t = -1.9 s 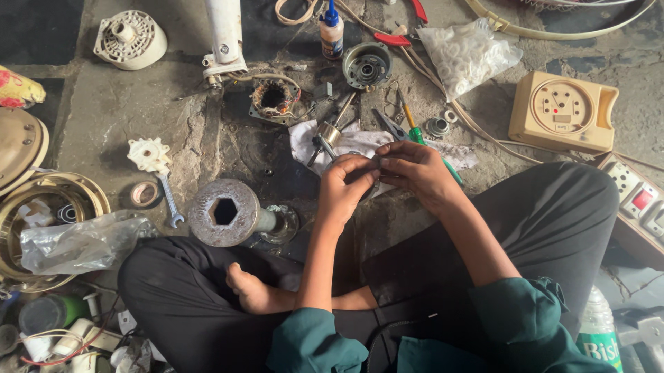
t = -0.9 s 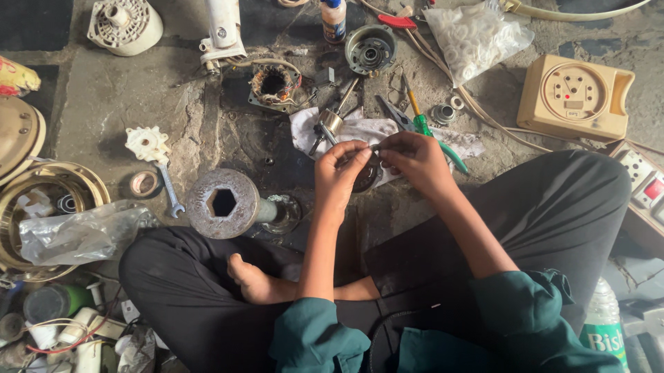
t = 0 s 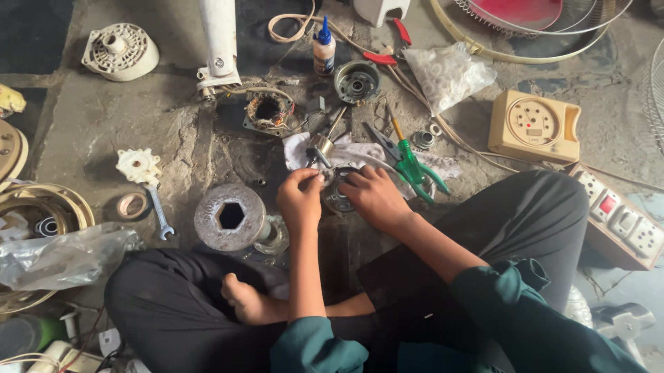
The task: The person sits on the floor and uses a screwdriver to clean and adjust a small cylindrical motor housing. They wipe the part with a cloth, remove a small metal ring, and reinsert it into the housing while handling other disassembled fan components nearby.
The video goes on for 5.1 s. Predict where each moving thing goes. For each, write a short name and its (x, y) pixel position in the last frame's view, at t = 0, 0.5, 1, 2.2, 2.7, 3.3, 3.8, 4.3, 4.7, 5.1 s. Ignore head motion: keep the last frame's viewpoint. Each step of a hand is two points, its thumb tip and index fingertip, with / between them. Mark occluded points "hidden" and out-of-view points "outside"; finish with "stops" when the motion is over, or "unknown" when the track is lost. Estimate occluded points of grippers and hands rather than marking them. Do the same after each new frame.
small metal bushing: (323, 177) hidden hidden (371, 146) (373, 157) hidden hidden hidden hidden hidden
green and yellow screwdriver: (402, 140) (402, 140) (402, 140) (402, 140) (402, 140) (402, 140) (402, 140) (406, 137) (436, 133) (436, 133)
left hand: (321, 172)/(315, 168) (340, 185)/(333, 175) (324, 191)/(319, 180) (338, 198)/(339, 188) (341, 191)/(336, 182) (310, 177)/(306, 169) (345, 189)/(346, 183) (325, 187)/(328, 178) (302, 180)/(305, 172) (321, 187)/(312, 194)
right hand: (352, 198)/(341, 189) (392, 136)/(393, 122) (382, 142)/(383, 131) (377, 143)/(372, 132) (385, 153)/(376, 144) (412, 146)/(408, 140) (368, 184)/(358, 170) (416, 164)/(429, 132) (383, 194)/(387, 155) (396, 193)/(397, 169)

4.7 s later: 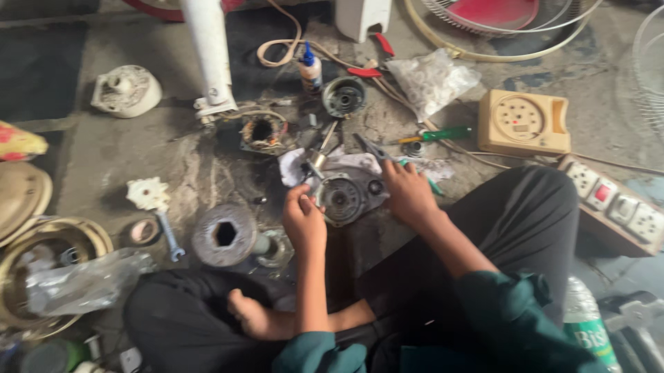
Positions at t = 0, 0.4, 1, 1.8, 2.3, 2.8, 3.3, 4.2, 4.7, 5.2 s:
stained white cloth: (355, 171) (355, 171) (412, 197) (585, 210) (368, 262) (367, 249) (386, 246) (464, 196) (429, 172) (455, 163)
green-handled pliers: (389, 161) (395, 162) (390, 170) (380, 187) stops
left hand: (304, 192)/(306, 185) (323, 198)/(315, 205) (309, 206)/(306, 216) (339, 213)/(343, 204) (355, 213)/(354, 197) (375, 208)/(375, 207) (368, 214)/(363, 191) (362, 202)/(351, 186) (357, 201)/(346, 187) (345, 204)/(354, 198)
right hand: (384, 200)/(383, 161) (397, 198)/(395, 174) (492, 213)/(487, 193) (518, 246)/(525, 240) (419, 202)/(414, 184) (384, 201)/(383, 181) (366, 187)/(366, 172) (463, 155)/(472, 137) (490, 141)/(493, 119) (386, 178)/(387, 167)

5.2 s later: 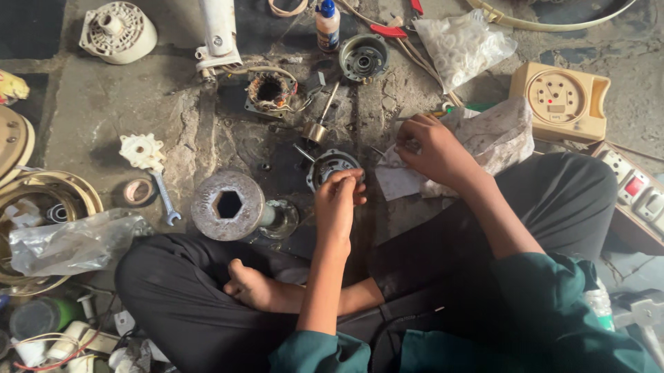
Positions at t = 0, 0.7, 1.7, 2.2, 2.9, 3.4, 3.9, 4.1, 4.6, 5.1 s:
stained white cloth: (482, 143) (495, 148) (487, 158) (474, 161) (486, 155) (478, 162) (482, 159) (484, 153) (481, 160) (483, 158)
left hand: (351, 178)/(361, 172) (365, 178)/(368, 175) (360, 191)/(357, 199) (340, 198)/(335, 177) (374, 198)/(362, 203) (368, 202)/(365, 200) (375, 191)/(364, 201) (365, 186)/(365, 208) (390, 197)/(384, 195) (365, 190)/(377, 199)
right hand: (398, 154)/(399, 142) (450, 159)/(458, 152) (382, 202)/(372, 168) (395, 188)/(394, 189) (402, 206)/(388, 181) (408, 204)/(407, 199) (408, 203)/(402, 190) (425, 177)/(416, 165) (403, 189)/(397, 190) (404, 192)/(405, 180)

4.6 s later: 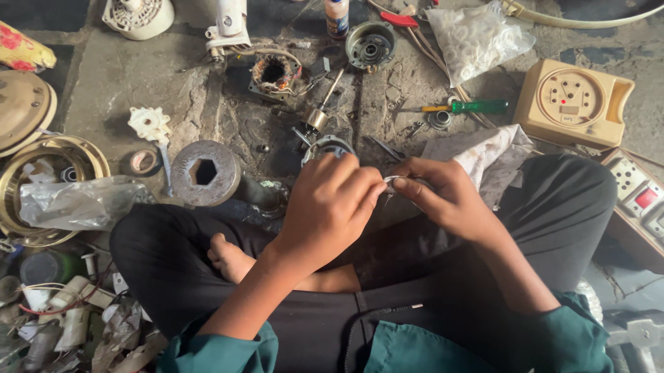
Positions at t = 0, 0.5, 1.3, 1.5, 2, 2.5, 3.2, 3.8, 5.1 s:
small metal bushing: hidden hidden (366, 193) (363, 200) (378, 200) (375, 196) (379, 200) (380, 197) hidden
stained white cloth: (479, 157) (483, 156) (473, 163) (470, 166) (470, 171) (470, 171) (470, 169) (469, 168) (464, 175)
left hand: (381, 188)/(374, 185) (362, 180)/(373, 190) (356, 194)/(349, 178) (351, 197)/(348, 178) (367, 209)/(362, 199) (368, 207)/(358, 197) (379, 212)/(370, 191) (375, 210)/(370, 193) (362, 177)/(379, 171)
right hand: (400, 182)/(394, 183) (399, 185)/(399, 172) (390, 189)/(386, 178) (385, 192)/(387, 185) (389, 193)/(392, 189) (385, 197)/(388, 187) (399, 206)/(393, 194) (399, 204)/(396, 194) (386, 192)/(370, 185)

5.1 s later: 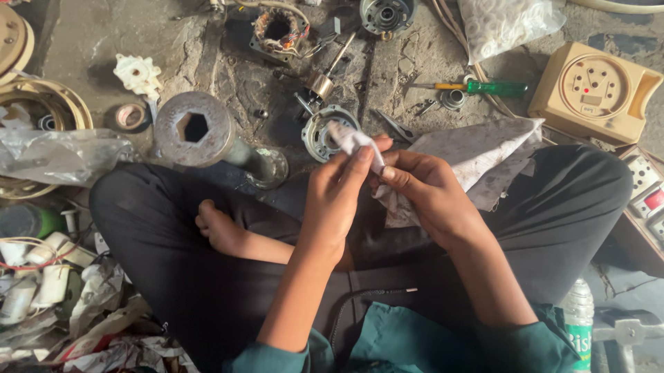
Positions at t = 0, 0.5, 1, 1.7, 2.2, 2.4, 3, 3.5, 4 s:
small metal bushing: hidden hidden hidden hidden (386, 195) (374, 201) (377, 243) (384, 249) (397, 247)
stained white cloth: (472, 161) (381, 158) (350, 67) (341, 124) (383, 178) (358, 183) (354, 222) (364, 224) (368, 215)
left hand: (364, 154)/(383, 149) (329, 52)/(356, 76) (236, 31)/(299, 100) outside (376, 202)/(396, 193) (367, 205)/(380, 202) (373, 242)/(384, 240) (381, 246)/(394, 245) (387, 249)/(416, 247)
right hand: (388, 172)/(372, 163) (384, 182)/(382, 186) (367, 240)/(368, 221) (344, 228)/(358, 168) (376, 213)/(366, 203) (367, 221)/(358, 229) (377, 263)/(370, 258) (383, 271)/(380, 272) (415, 255)/(416, 276)

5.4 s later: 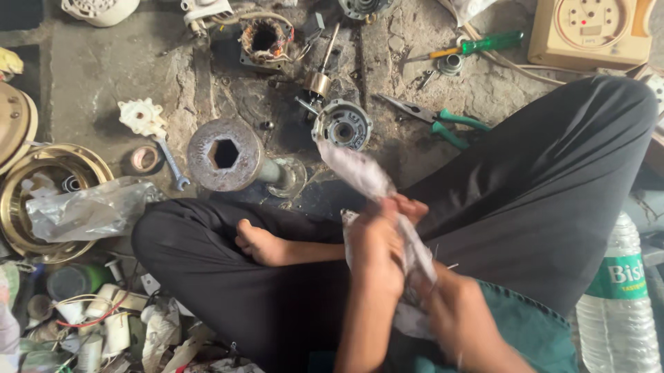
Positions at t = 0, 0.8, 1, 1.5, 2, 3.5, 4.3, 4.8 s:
small metal bushing: hidden (379, 168) (381, 177) (412, 169) (402, 167) (425, 105) (441, 93) (450, 86)
stained white cloth: (386, 202) (452, 122) stops
metal rotor with shaft: (319, 83) (319, 83) (319, 83) (319, 83) (319, 83) (334, 86) (372, 161) (375, 156)
left hand: (386, 202)/(393, 204) (362, 166)/(392, 162) (362, 170)/(391, 169) (326, 190)/(371, 187) (336, 195)/(369, 193) (341, 100)/(312, 73) (380, 176)/(359, 147) (384, 172)/(364, 141)
right hand: (422, 286)/(412, 280) (412, 194)/(417, 139) (386, 191)/(383, 157) (412, 182)/(418, 160) (404, 182)/(405, 156) (441, 104)/(427, 94) (463, 93)/(455, 94) (464, 88)/(461, 74)

